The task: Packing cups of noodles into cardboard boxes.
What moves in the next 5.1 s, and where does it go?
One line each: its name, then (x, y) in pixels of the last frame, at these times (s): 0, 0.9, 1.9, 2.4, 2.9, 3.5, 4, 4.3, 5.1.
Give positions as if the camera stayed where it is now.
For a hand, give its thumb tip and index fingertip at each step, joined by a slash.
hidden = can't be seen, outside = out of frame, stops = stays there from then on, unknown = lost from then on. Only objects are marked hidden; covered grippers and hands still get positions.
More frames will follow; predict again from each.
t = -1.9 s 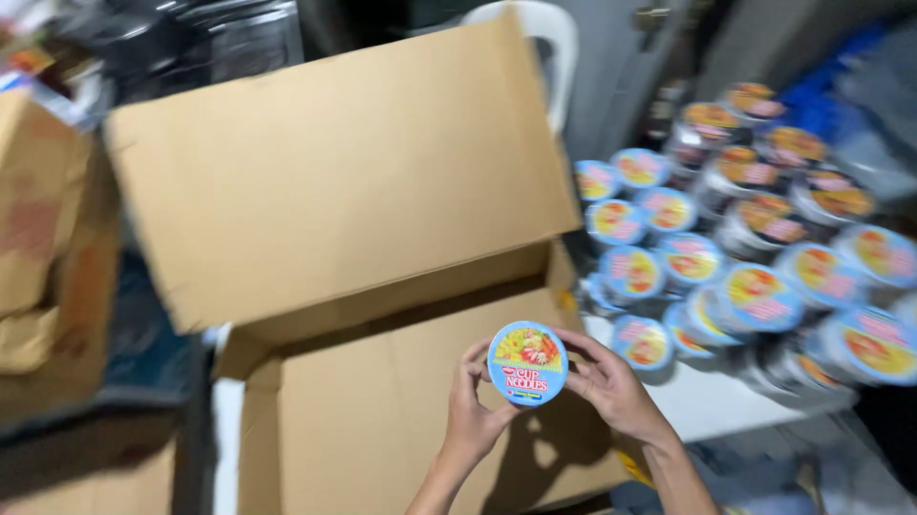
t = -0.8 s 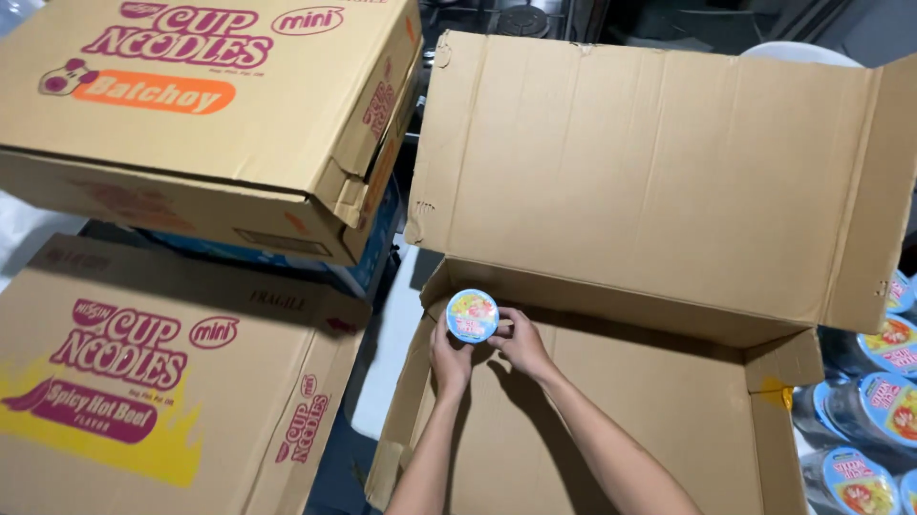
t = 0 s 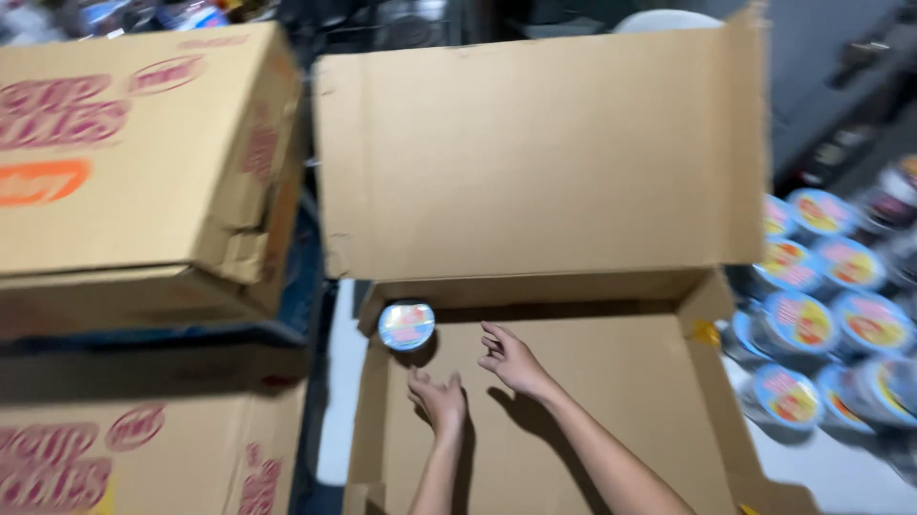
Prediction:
blue-lidded noodle cup: (797, 325) (801, 323) (777, 381) (654, 362) (504, 374) (454, 326) (461, 319) stops
left hand: (456, 372)/(411, 364) (799, 387)/(764, 312) (791, 428)/(774, 341) (657, 403)/(630, 333) (494, 399)/(470, 379) (459, 339)/(458, 346) (460, 335)/(453, 346) (548, 372)/(555, 381) (755, 414)/(767, 361)
right hand: (482, 359)/(485, 322) (796, 368)/(835, 346) (798, 396)/(796, 403) (683, 377)/(679, 386) (514, 371)/(506, 339) (497, 376)/(499, 353) (532, 384)/(533, 366) (628, 374)/(625, 366) (807, 452)/(835, 410)

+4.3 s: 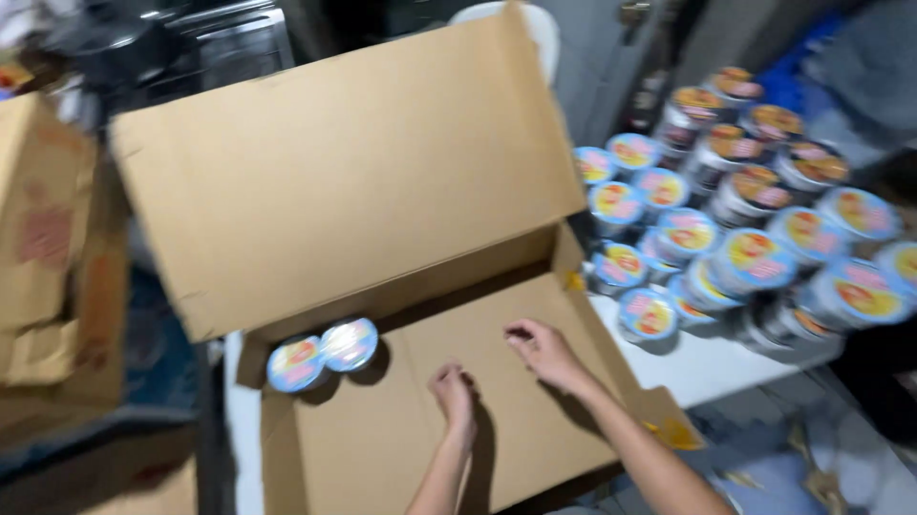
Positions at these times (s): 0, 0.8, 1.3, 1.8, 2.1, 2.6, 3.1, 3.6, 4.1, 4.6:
blue-lidded noodle cup: (648, 316) (659, 315) (543, 318) (441, 359) (430, 364) (419, 346) (414, 327) stops
left hand: (453, 362)/(463, 368) (628, 340)/(625, 291) (543, 350)/(512, 322) (457, 400)/(412, 377) (418, 385)/(407, 381) (413, 372)/(395, 359) (405, 348)/(400, 348) (498, 363)/(484, 355) (703, 313)/(708, 266) (747, 301)/(743, 239)
right hand: (510, 341)/(508, 335) (675, 357)/(686, 315) (581, 329)/(576, 312) (454, 373)/(456, 328) (448, 375)/(445, 333) (436, 359)/(434, 322) (432, 338)/(433, 315) (527, 328)/(527, 309) (734, 312)/(745, 314) (754, 302)/(797, 277)

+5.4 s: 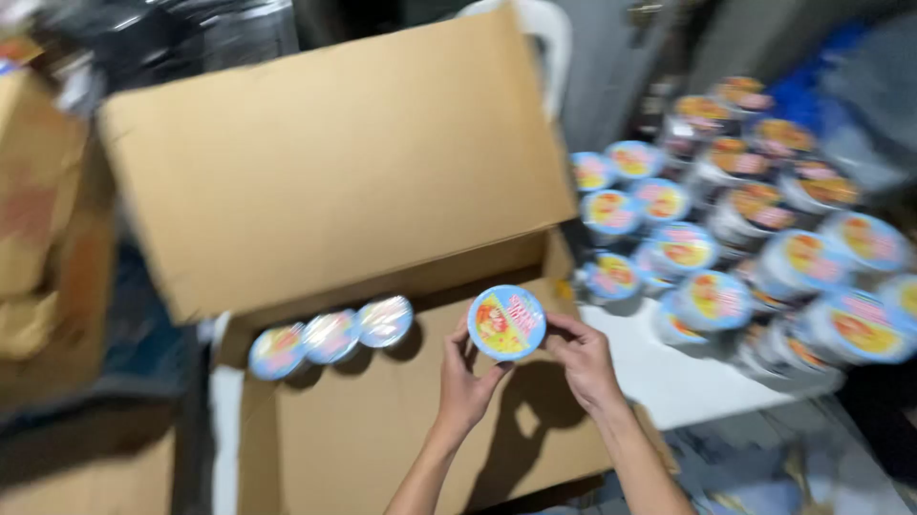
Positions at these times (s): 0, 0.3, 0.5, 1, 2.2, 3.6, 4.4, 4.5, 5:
blue-lidded noodle cup: (506, 322) (447, 343) (434, 358) (446, 361) (436, 305) stops
blue-lidded noodle cup: (712, 302) (712, 302) (712, 302) (712, 302) (712, 302) (721, 313) (553, 344) (536, 348) (496, 298)
left hand: (513, 360)/(479, 320) (436, 378)/(414, 366) (426, 392)/(391, 363) (425, 391)/(406, 347) (389, 419)/(384, 385) (688, 344)/(686, 289) (566, 389)/(534, 311) (547, 390)/(514, 317) (490, 377)/(456, 333)
right hand: (544, 340)/(542, 317) (491, 341)/(481, 322) (474, 345)/(462, 325) (493, 352)/(488, 347) (438, 317)/(446, 319) (710, 345)/(751, 315) (585, 346)/(582, 349) (561, 353)/(562, 349) (506, 309)/(516, 304)

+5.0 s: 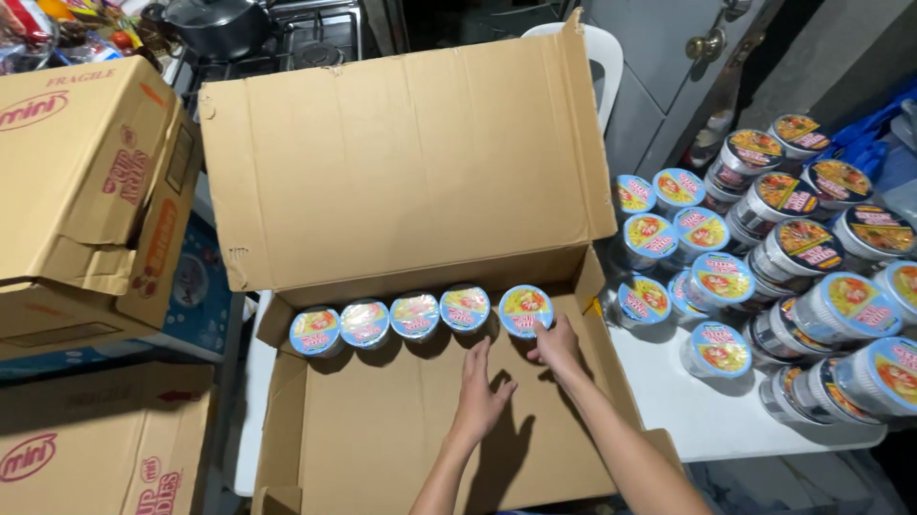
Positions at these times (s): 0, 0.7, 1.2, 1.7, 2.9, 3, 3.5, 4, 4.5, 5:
blue-lidded noodle cup: (526, 310) (505, 305) stops
blue-lidded noodle cup: (716, 352) (716, 352) (716, 352) (711, 361) (539, 379) (526, 380) (535, 368) (559, 320) (553, 302) (556, 306)
left hand: (514, 385)/(485, 337) (529, 370)/(511, 329) (680, 372)/(681, 342) (692, 379)/(697, 329) (556, 408)/(522, 337) (543, 405)/(505, 338) (552, 390)/(514, 329) (573, 359)/(533, 314) (561, 341)/(541, 308) (631, 346)/(625, 312)
right hand: (535, 322)/(546, 319) (549, 318)/(558, 310) (727, 371)/(718, 371) (721, 399)/(748, 378) (572, 353)/(562, 344) (560, 360)/(549, 347) (555, 377)/(550, 344) (570, 333)/(587, 332) (565, 324)/(578, 320) (649, 339)/(653, 331)

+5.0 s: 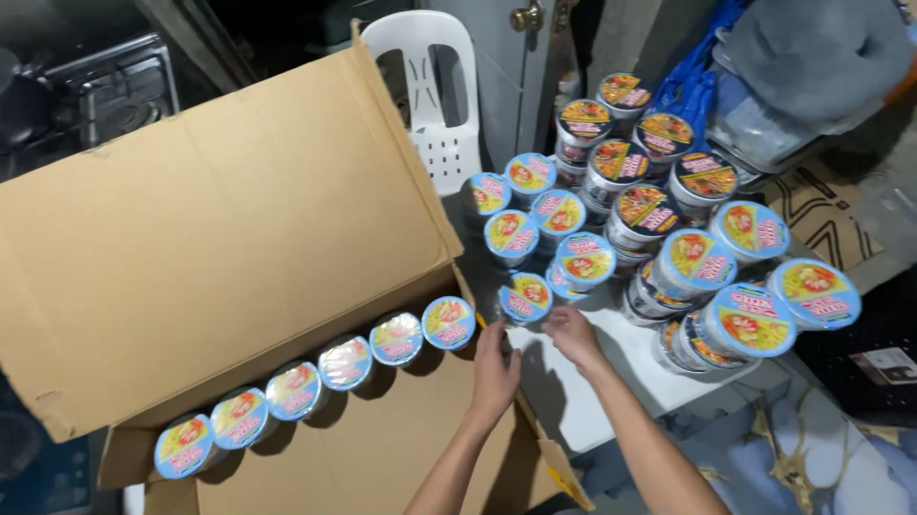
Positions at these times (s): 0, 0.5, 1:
blue-lidded noodle cup: (524, 299) (534, 312) (489, 352)
left hand: (515, 352)/(501, 319) (544, 351)/(512, 300) (503, 390)/(446, 338)
right hand: (544, 327)/(548, 316) (556, 324)/(557, 317) (512, 350)/(527, 361)

